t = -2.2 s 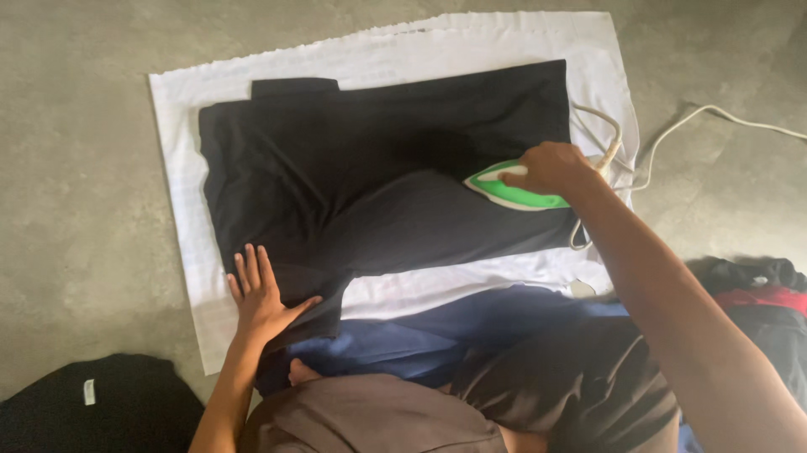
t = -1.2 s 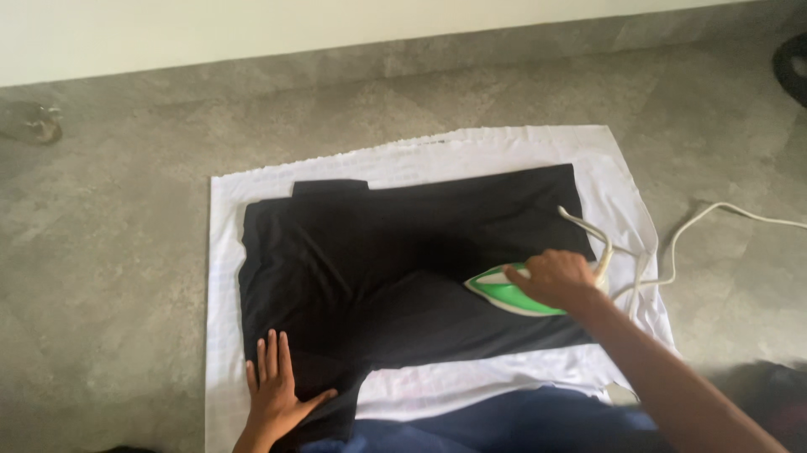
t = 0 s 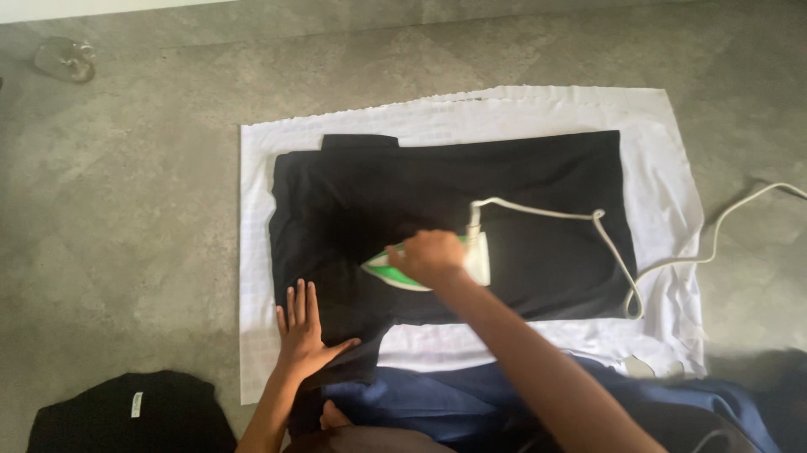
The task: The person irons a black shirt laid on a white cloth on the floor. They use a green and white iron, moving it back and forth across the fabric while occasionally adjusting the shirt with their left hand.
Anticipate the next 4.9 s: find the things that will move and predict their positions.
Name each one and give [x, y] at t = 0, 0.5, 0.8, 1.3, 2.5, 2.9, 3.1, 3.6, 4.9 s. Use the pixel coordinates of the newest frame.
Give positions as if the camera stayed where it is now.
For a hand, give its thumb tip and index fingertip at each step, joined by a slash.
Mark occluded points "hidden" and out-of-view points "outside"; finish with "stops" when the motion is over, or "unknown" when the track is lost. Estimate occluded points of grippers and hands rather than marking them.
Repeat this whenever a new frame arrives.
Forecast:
green and white iron: [429, 262] [491, 226] [400, 265] [402, 284] [590, 276] [430, 293] [444, 295] [570, 291] [481, 249]
left hand: [359, 342]/[309, 284] [362, 343]/[308, 285] [360, 343]/[305, 284] [362, 347]/[305, 288] [358, 343]/[301, 288] [360, 348]/[304, 288] [361, 348]/[304, 289] [361, 348]/[304, 288] [365, 287]/[350, 258]
right hand: [389, 249]/[416, 264] [460, 199]/[488, 220] [359, 244]/[385, 264] [362, 282]/[393, 286] [563, 248]/[592, 277] [389, 290]/[421, 296] [403, 292]/[436, 297] [540, 274]/[574, 288] [441, 246]/[479, 247]

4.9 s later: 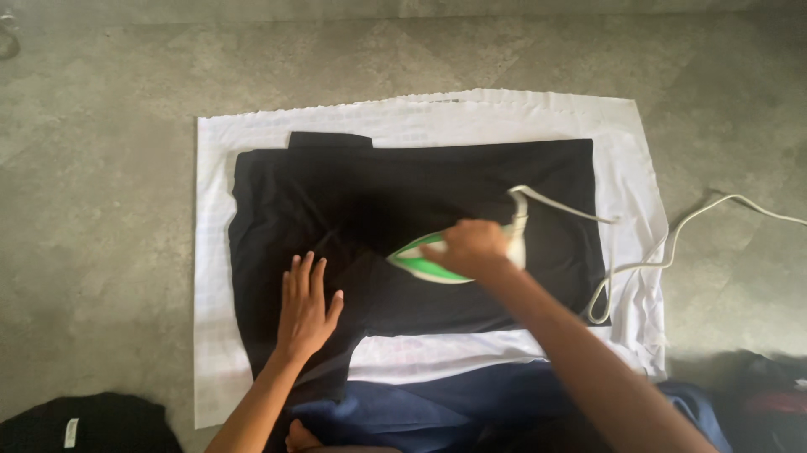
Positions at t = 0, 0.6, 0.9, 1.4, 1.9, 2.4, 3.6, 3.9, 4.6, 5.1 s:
green and white iron: [459, 255] [544, 262] [474, 283] [519, 207] [420, 249] [522, 269] [360, 285] [351, 278] [305, 267] [454, 241]
left hand: [339, 294]/[323, 263] [342, 299]/[335, 261] [344, 301]/[331, 262] [342, 303]/[323, 262] [342, 300]/[321, 260] [342, 300]/[320, 260] [274, 334]/[255, 300] [274, 336]/[254, 303] stops
right hand: [419, 252]/[457, 252] [511, 258]/[545, 262] [438, 290]/[476, 290] [482, 194]/[517, 200] [379, 250]/[417, 253] [480, 266]/[519, 275] [323, 269]/[363, 266] [318, 271]/[354, 259] [249, 263]/[294, 258] [417, 225]/[449, 227]

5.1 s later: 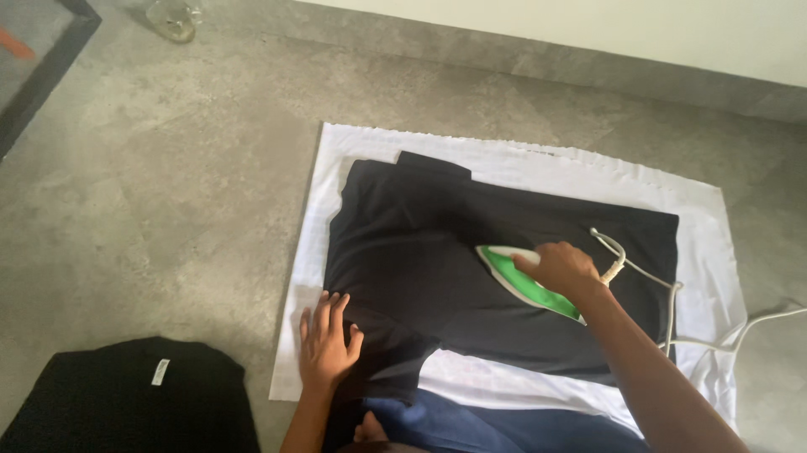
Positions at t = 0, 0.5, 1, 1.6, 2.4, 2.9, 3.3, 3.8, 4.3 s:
green and white iron: [540, 281] [478, 254] [529, 283] [589, 294] [521, 322] [545, 329] [441, 273] [477, 256] [462, 300]
right hand: [509, 258]/[533, 267] [448, 227]/[479, 245] [497, 269]/[524, 272] [555, 279]/[582, 290] [482, 321]/[513, 328] [510, 323]/[543, 330] [403, 252]/[430, 262] [441, 239]/[471, 247] [422, 290]/[450, 293]

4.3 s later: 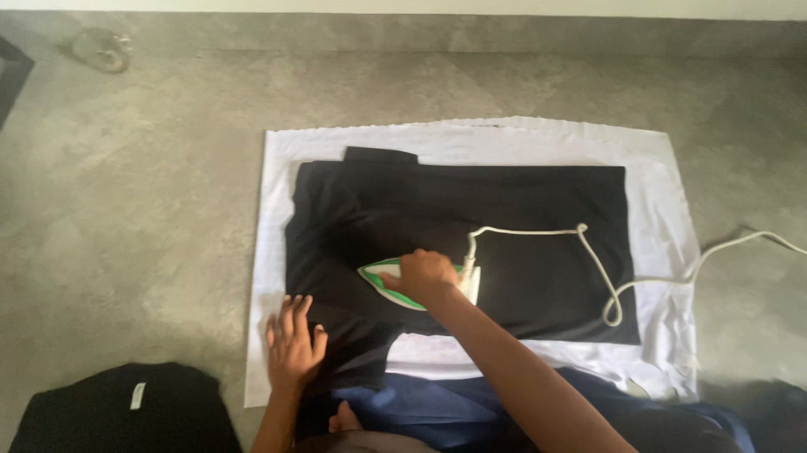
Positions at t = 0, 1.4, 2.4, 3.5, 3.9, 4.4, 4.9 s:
green and white iron: [421, 282] [509, 231] [576, 257] [525, 301] [435, 301] [546, 282] [404, 251]
right hand: [379, 278]/[411, 276] [472, 216]/[503, 222] [539, 247]/[571, 255] [483, 304]/[519, 306] [392, 304]/[423, 307] [511, 272]/[539, 272] [361, 237]/[394, 244]

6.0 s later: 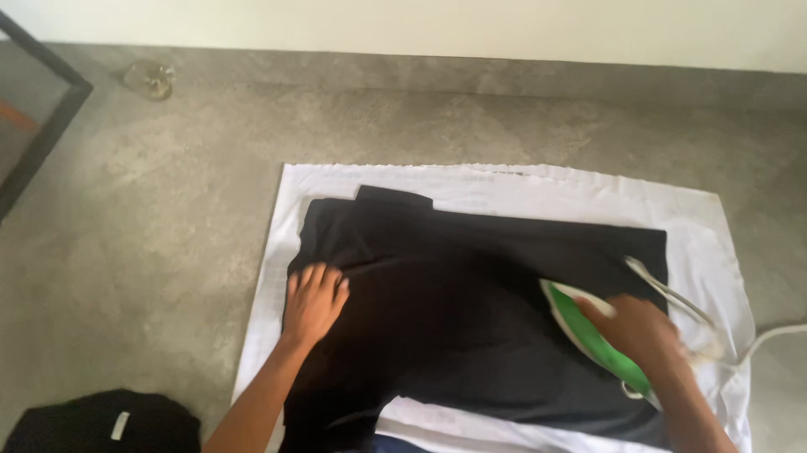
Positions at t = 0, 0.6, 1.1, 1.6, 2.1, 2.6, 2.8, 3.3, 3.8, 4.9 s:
green and white iron: [608, 340] [619, 353] [590, 345] [597, 354] [607, 363] [607, 363] [614, 363] [607, 362] [669, 363] [634, 347]
black short-sleeved shirt: [459, 312] [467, 318] [459, 287] [446, 294] [448, 293] [449, 283] [448, 279] [444, 280] [463, 289] [463, 289]
left hand: [346, 282]/[339, 280] [376, 168]/[371, 165] [426, 112]/[424, 88] [601, 252]/[607, 232] [619, 295]/[627, 271] [656, 207]/[659, 193] [650, 192]/[649, 191] [613, 199]/[614, 188] [546, 227]/[548, 228] [486, 353]/[490, 344]
right hand: [576, 299]/[610, 317] [619, 329]/[646, 374] [590, 331]/[604, 361] [575, 336]/[604, 364] [575, 343]/[618, 379] [577, 348]/[606, 377] [580, 348]/[611, 377] [575, 348]/[610, 380] [649, 348]/[668, 365] [619, 326]/[638, 337]

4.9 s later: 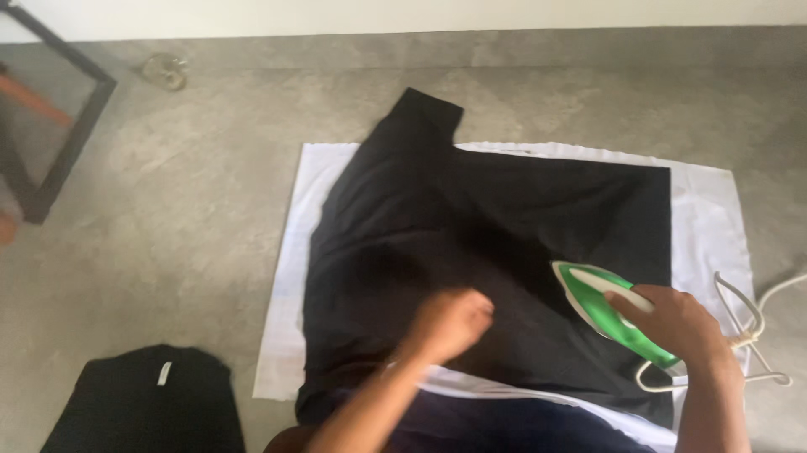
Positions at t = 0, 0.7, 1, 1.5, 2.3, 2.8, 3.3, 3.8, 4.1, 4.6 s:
green and white iron: [620, 313] [409, 295] [440, 274] [539, 298] [381, 275] [547, 265] [437, 288] [592, 282] [488, 288] [550, 272]
left hand: [482, 317]/[486, 309] [339, 338]/[329, 302] [338, 340]/[327, 302] [345, 341]/[335, 303] [344, 346]/[332, 305] stops
right hand: [606, 294]/[627, 305] [374, 293]/[408, 288] [405, 269]/[434, 267] [508, 284]/[535, 289] [342, 271]/[376, 269] [512, 247]/[544, 253] [394, 280]/[426, 289] [560, 262]/[600, 280] [446, 278]/[480, 284] [507, 267]/[547, 277]

